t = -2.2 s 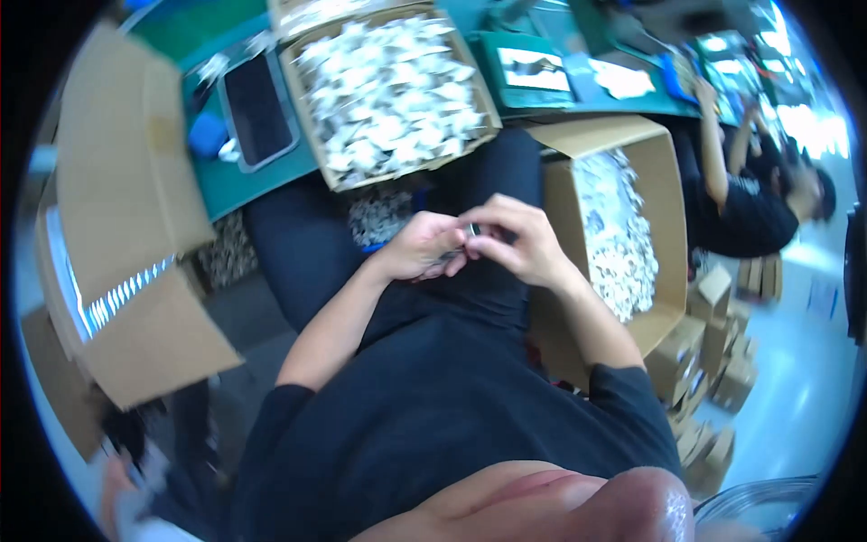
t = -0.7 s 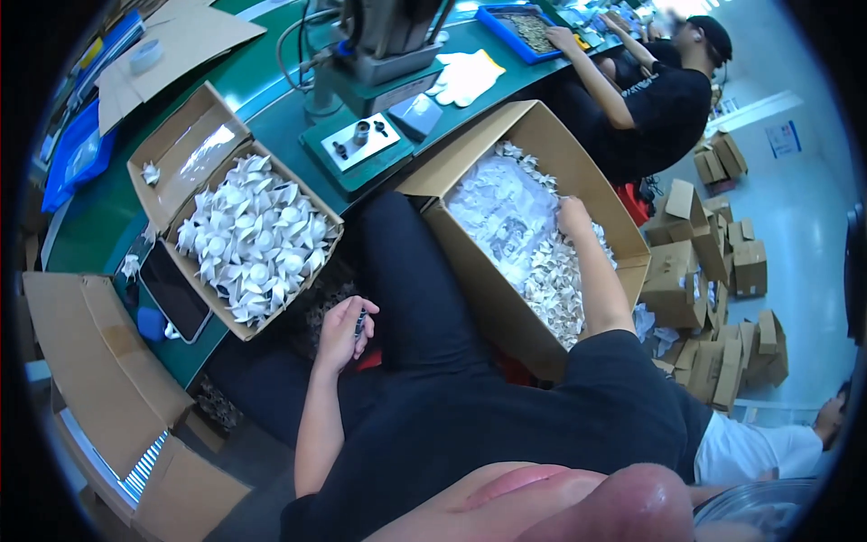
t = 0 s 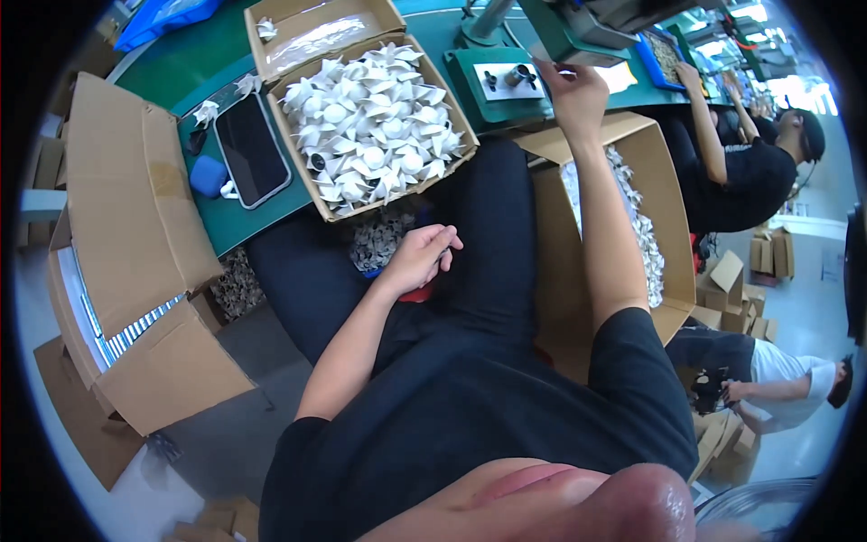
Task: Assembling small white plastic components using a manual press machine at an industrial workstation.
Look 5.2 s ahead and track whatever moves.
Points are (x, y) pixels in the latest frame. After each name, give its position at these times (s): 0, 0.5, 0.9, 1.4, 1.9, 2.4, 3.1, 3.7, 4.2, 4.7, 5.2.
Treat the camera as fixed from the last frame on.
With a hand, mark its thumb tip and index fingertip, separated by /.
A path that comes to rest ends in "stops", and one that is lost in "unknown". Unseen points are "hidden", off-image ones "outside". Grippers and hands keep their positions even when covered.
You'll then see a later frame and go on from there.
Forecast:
white plastic impeller: (546, 68) (522, 74) (512, 72) (512, 72) (557, 96) hidden hidden hidden hidden hidden hidden
white plastic impeller: hidden hidden hidden hidden hidden hidden hidden hidden hidden (634, 194) (532, 76)
left hand: (451, 228)/(457, 247) (455, 238)/(454, 259) (456, 240)/(450, 261) (446, 236)/(438, 256) (434, 221)/(445, 233) (432, 227)/(453, 244) (442, 241)/(455, 260) (443, 246)/(455, 268) (446, 232)/(461, 256) (432, 235)/(450, 255) (432, 231)/(452, 250)
right hand: (544, 65)/(556, 58) (526, 80)/(524, 63) (553, 71)/(548, 62) (536, 56)/(538, 47) (528, 77)/(548, 64) (462, 184)/(458, 177) (523, 68)/(532, 64) (579, 101)/(578, 103) (634, 241)/(642, 240) (639, 192)/(638, 184) (546, 60)/(533, 56)

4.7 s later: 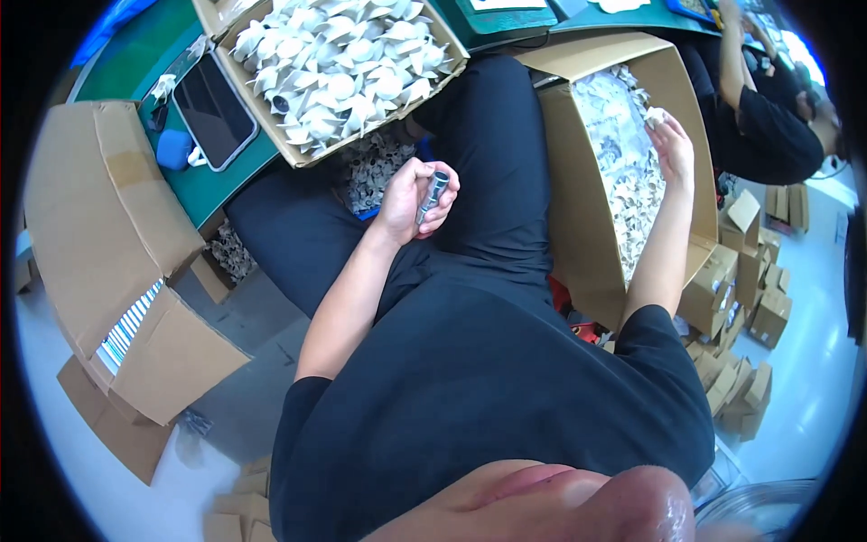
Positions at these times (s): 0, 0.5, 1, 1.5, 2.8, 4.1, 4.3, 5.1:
white plastic impeller: (654, 119) outside outside outside hidden hidden hidden hidden
small dark metal ring: hidden hidden hidden hidden (449, 166) outside outside outside
left hand: (429, 166)/(451, 186) (428, 162)/(452, 181) (435, 159)/(461, 179) (440, 137)/(465, 165) (431, 159)/(454, 172) (454, 155)/(459, 173) (470, 161)/(465, 179) (483, 177)/(473, 190)
right hand: (660, 117)/(658, 109) outside outside outside (449, 180)/(439, 159) outside outside (629, 191)/(637, 184)

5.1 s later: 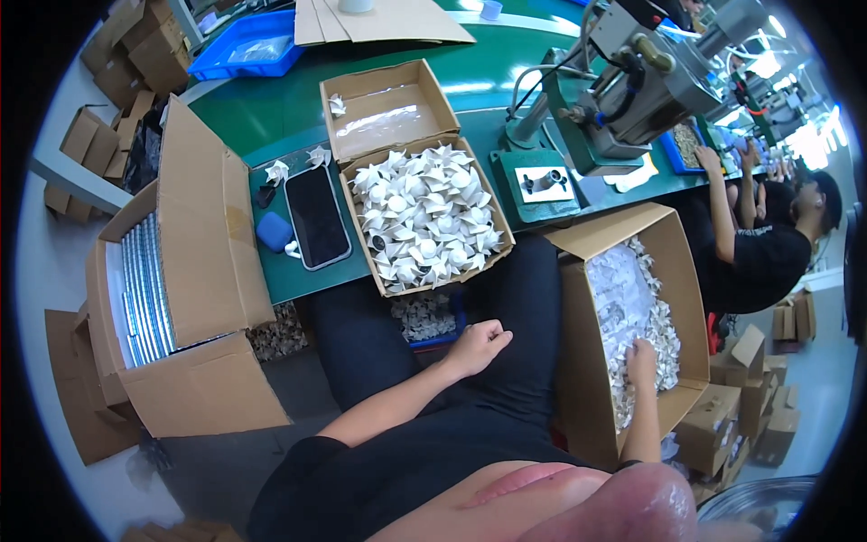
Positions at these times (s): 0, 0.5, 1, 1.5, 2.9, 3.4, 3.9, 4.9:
stack of metal rings: hidden hidden hidden hidden hidden hidden (458, 332) (440, 318)
white plastic impeller: hidden (632, 221) (564, 174) (556, 173) (440, 229) hidden hidden hidden
small dark metal ring: hidden hidden hidden hidden hidden (513, 285) (556, 176) (557, 179)
left hand: (509, 334)/(498, 343) (502, 331)/(491, 341) (498, 331)/(488, 341) (501, 328)/(489, 337) (499, 318)/(495, 323) (476, 315)/(495, 325) (477, 306)/(493, 314) (446, 289)/(455, 295)
right hand: (629, 351)/(637, 345) (632, 229)/(634, 218) (565, 182)/(571, 165) (601, 168)/(599, 160) (449, 253)/(439, 240) (518, 293)/(520, 275) (557, 173)/(563, 163) (666, 264)/(664, 259)

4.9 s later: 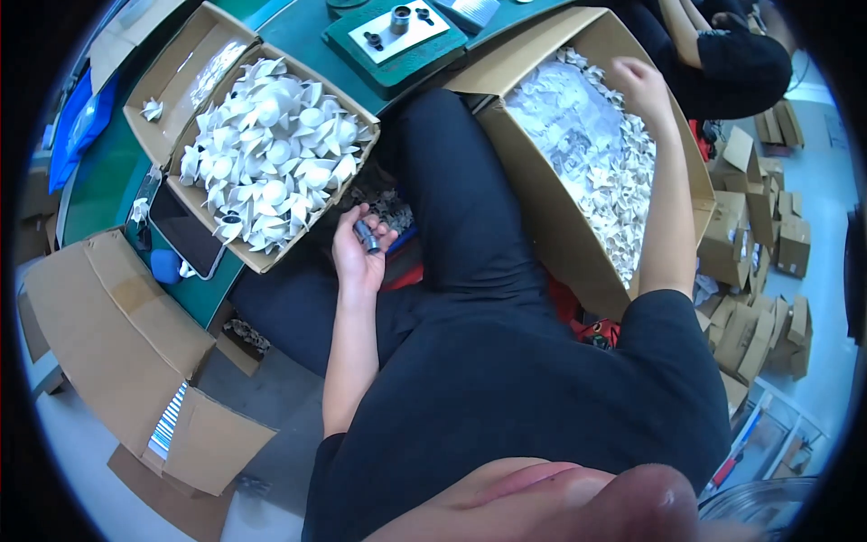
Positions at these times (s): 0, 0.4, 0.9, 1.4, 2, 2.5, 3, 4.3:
stack of metal rings: (366, 236) (382, 236) (392, 238) (393, 228) (413, 221) (412, 220) hidden (401, 228)
white plastic impeller: hidden (606, 174) (621, 113) outside (404, 11) outside (425, 8) hidden
left hand: (356, 202)/(370, 203) (376, 203)/(385, 210) (384, 205)/(394, 210) (390, 203)/(399, 207) (413, 195)/(421, 199) (398, 201)/(406, 204) (416, 199)/(421, 201) (365, 190)/(413, 183)
right hand: (612, 67)/(608, 61) (608, 174)/(605, 167) (615, 120)/(616, 109) (421, 13)/outside (437, 9)/outside outside (397, 29)/outside (403, 227)/(396, 214)

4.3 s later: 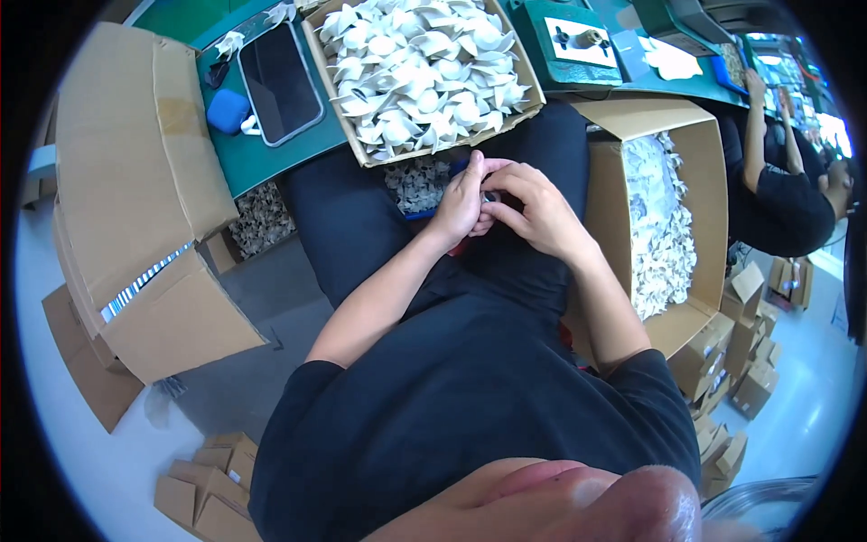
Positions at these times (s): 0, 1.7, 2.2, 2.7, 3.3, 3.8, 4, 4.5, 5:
stack of metal rings: (482, 201) (469, 204) (465, 205) (473, 208) (475, 196) (480, 200) (484, 200) (473, 201) (485, 202)
white plastic impeller: hidden (707, 234) (607, 37) (599, 36) (580, 27) (610, 36) (574, 36) hidden hidden
small dark metal ring: (492, 198) (591, 40) (591, 40) hidden hidden hidden hidden hidden hidden
left hand: (472, 149)/(511, 169) (487, 174)/(494, 184) (479, 176)/(486, 185) (489, 180)/(494, 189) (484, 169)/(488, 175) (490, 176)/(490, 181) (492, 173)/(492, 178) (487, 174)/(488, 180) (497, 175)/(499, 180)
right hand: (492, 201)/(493, 186) (697, 235)/(701, 242) (604, 44)/(612, 28) (608, 56)/(607, 26) (593, 23)/(595, 16) (586, 32)/(601, 15) (541, 19)/outside (583, 48)/(546, 21) (728, 458)/(725, 456)

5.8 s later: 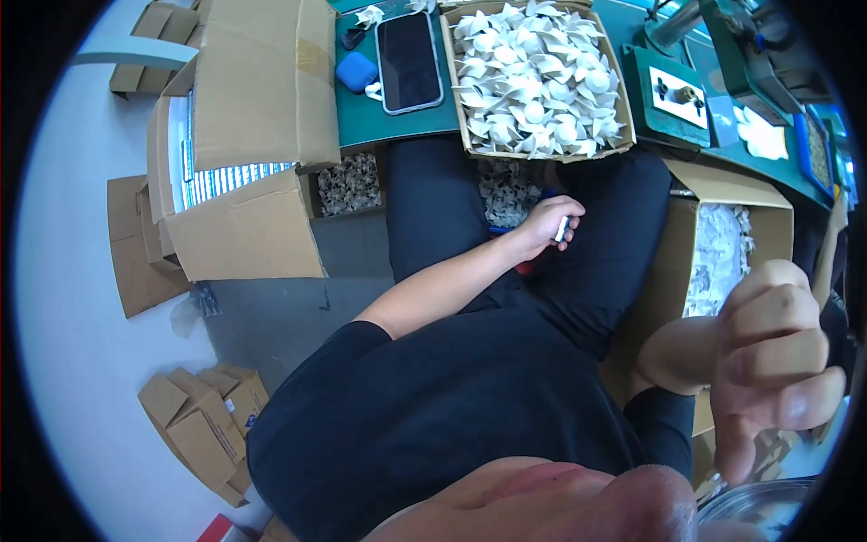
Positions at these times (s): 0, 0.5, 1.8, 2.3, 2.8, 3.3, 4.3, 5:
small dark metal ring: hidden hidden (604, 178) (685, 101) (680, 99) (688, 102) stops
left hand: (580, 208)/(582, 213) (580, 211)/(580, 214) (593, 152)/(599, 175) (593, 176)/(583, 182) (550, 214)/(553, 212) (551, 219)/(555, 216) stops
right hand: (713, 476)/(747, 428) (753, 440)/(792, 381) (600, 184)/(607, 178) (682, 103)/(692, 88) (684, 105)/(686, 86) (754, 243)/(762, 240) (687, 310)/(693, 306) (696, 106)/(707, 93)

